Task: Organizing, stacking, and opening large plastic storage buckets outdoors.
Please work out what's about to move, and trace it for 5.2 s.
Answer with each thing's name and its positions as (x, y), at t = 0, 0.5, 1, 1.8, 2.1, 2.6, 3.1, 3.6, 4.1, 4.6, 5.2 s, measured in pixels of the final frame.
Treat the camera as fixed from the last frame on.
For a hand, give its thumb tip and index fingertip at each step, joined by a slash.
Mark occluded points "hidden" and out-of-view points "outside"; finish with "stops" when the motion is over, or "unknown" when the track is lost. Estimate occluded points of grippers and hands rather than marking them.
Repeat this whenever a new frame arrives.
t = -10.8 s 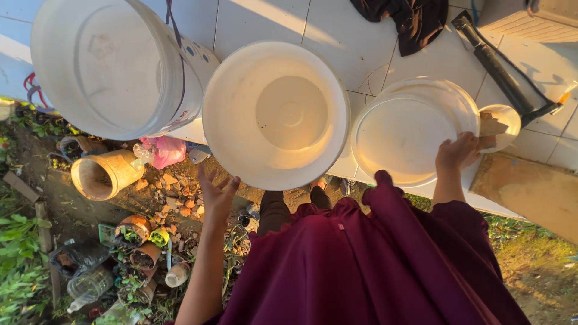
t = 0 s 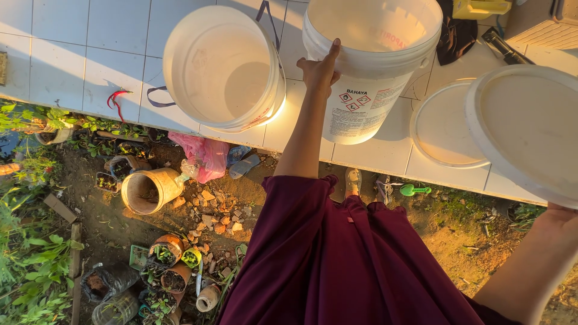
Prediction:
white bucket with hazard label: (366, 63) (367, 62) (367, 65) (366, 61) (365, 60) (365, 67) (351, 91) (350, 106) (357, 99) (355, 100) (360, 94)
round white bucket lid: hidden hidden (531, 134) (528, 121) (524, 120) (475, 120) (537, 62) (380, 76) (359, 87) stops
left hand: (339, 40)/(302, 63) (341, 40)/(302, 65) (339, 41)/(301, 66) (334, 48)/(298, 69) (330, 56)/(297, 73) (326, 100)/(312, 102) (311, 137)/(301, 127) (315, 136)/(300, 128) (326, 138)/(305, 127) (323, 136)/(300, 126) (323, 116)/(293, 112)

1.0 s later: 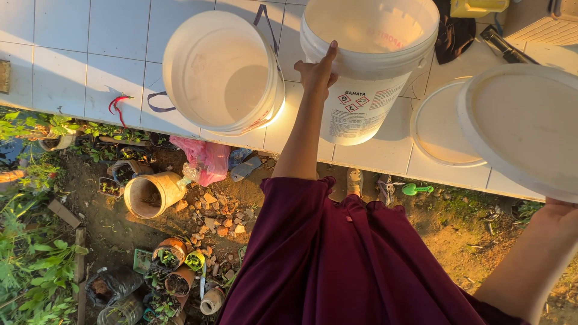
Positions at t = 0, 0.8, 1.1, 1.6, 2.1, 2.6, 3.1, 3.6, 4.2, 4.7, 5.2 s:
white bucket with hazard label: (365, 65) (364, 61) (363, 60) (363, 67) (350, 91) (349, 107) (356, 99) (354, 101) (359, 94) stops
round white bucket lid: (531, 132) (527, 120) (523, 118) (474, 119) (535, 61) (379, 76) (357, 87) (351, 88) (353, 88) (356, 91) (362, 92)
left hand: (337, 42)/(300, 67) (332, 49)/(297, 70) (328, 57)/(296, 75) (325, 100)/(311, 103) (310, 138)/(301, 128) (314, 136)/(299, 128) (325, 139)/(304, 128) (322, 136)/(300, 127) (321, 116)/(292, 113) (315, 112)/(292, 106) (310, 71)/(303, 61)
right hand: outside outside (573, 155)/outside (504, 135)/(527, 142) outside (446, 66)/(457, 61) (414, 73)/(421, 70) (406, 76)/(412, 75) (394, 71)/(418, 49) (403, 62)/(420, 56) (393, 28)/(400, 51)

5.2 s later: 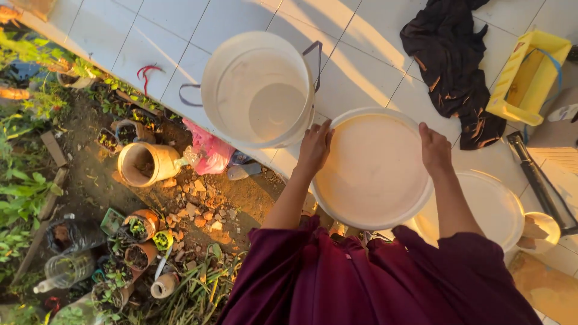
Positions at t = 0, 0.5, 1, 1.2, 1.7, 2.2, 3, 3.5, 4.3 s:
white bucket with hazard label: (373, 172) (373, 172) (373, 172) (373, 172) (373, 172) (367, 165) (362, 149) (367, 142) (366, 141)
round white bucket lid: (374, 169) (370, 171) (373, 169) (374, 169) (372, 166) (370, 161) (408, 120) (411, 103) (410, 117)
left hand: (333, 133)/(330, 121) (342, 132)/(341, 120) (343, 133)/(341, 118) (344, 134)/(341, 119) (336, 147)/(325, 128) (324, 190)/(322, 182) (379, 149)/(366, 143) (383, 145)/(368, 141) (376, 141)/(361, 136)
right hand: (422, 123)/(422, 143) (382, 124)/(390, 115) (384, 119)/(388, 114) (384, 121)/(388, 116) (429, 117)/(415, 115) (416, 190)/(426, 183) (395, 157)/(404, 148) (421, 139)/(427, 131) (387, 167)/(396, 142)

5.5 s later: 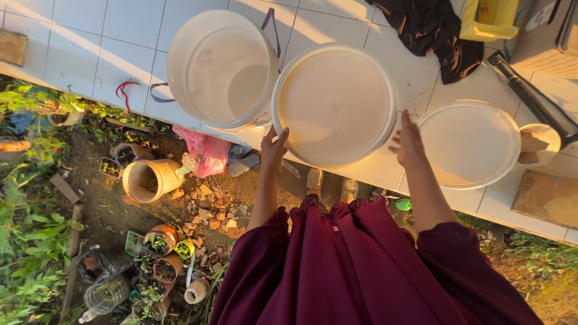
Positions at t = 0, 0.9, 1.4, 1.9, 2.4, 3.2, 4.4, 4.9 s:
white bucket with hazard label: (334, 110) (325, 117) (321, 120) stops
round white bucket lid: (334, 107) (326, 114) (322, 116) (319, 113) (328, 117) (327, 121) (313, 122) (321, 123)
left hand: (286, 129)/(283, 122) (278, 135)/(271, 129) (281, 131)/(261, 126) (274, 135)/(263, 128) (285, 110)/(267, 100) (289, 110)/(287, 88) (284, 123)/(279, 96) (301, 150)/(277, 141)
right hand: (403, 113)/(399, 122) (327, 143)/(342, 115) (394, 123)/(410, 109) (385, 100)/(383, 106) (378, 74)/(380, 82) (303, 67)/(319, 77) (307, 68)/(314, 68) (391, 119)/(417, 104)

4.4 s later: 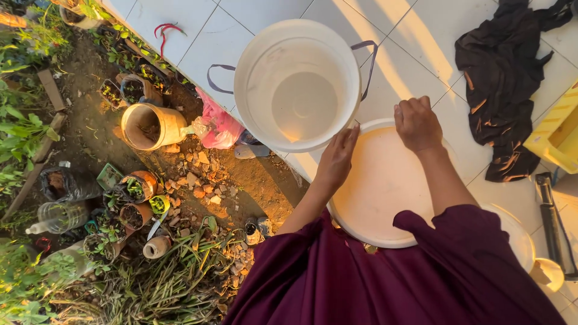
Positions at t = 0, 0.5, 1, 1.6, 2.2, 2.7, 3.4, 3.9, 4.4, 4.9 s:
white bucket with hazard label: (388, 184) (388, 184) (388, 184) (384, 185) (381, 178) (382, 174) (380, 176) (380, 176) (380, 176) (375, 178)
round white bucket lid: (390, 183) (396, 186) (389, 182) (384, 189) (378, 193) (377, 195) (373, 224) (388, 192) (390, 195) (376, 189)
left hand: (343, 153)/(356, 126) (346, 186)/(328, 167) (342, 204)/(324, 187) (337, 214)/(315, 191) outside (338, 312)/(347, 280) (360, 274)/(363, 240) (355, 222)/(346, 188) (342, 215)/(326, 186) (329, 211)/(318, 196)
right hand: (395, 110)/(400, 113) (448, 199)/(478, 197) (432, 201)/(434, 200) (414, 212)/(436, 204) (412, 210)/(432, 203) (414, 211)/(433, 206) (386, 215)/(434, 203) (358, 202)/(379, 176) (364, 204)/(385, 179) (420, 210)/(459, 211)

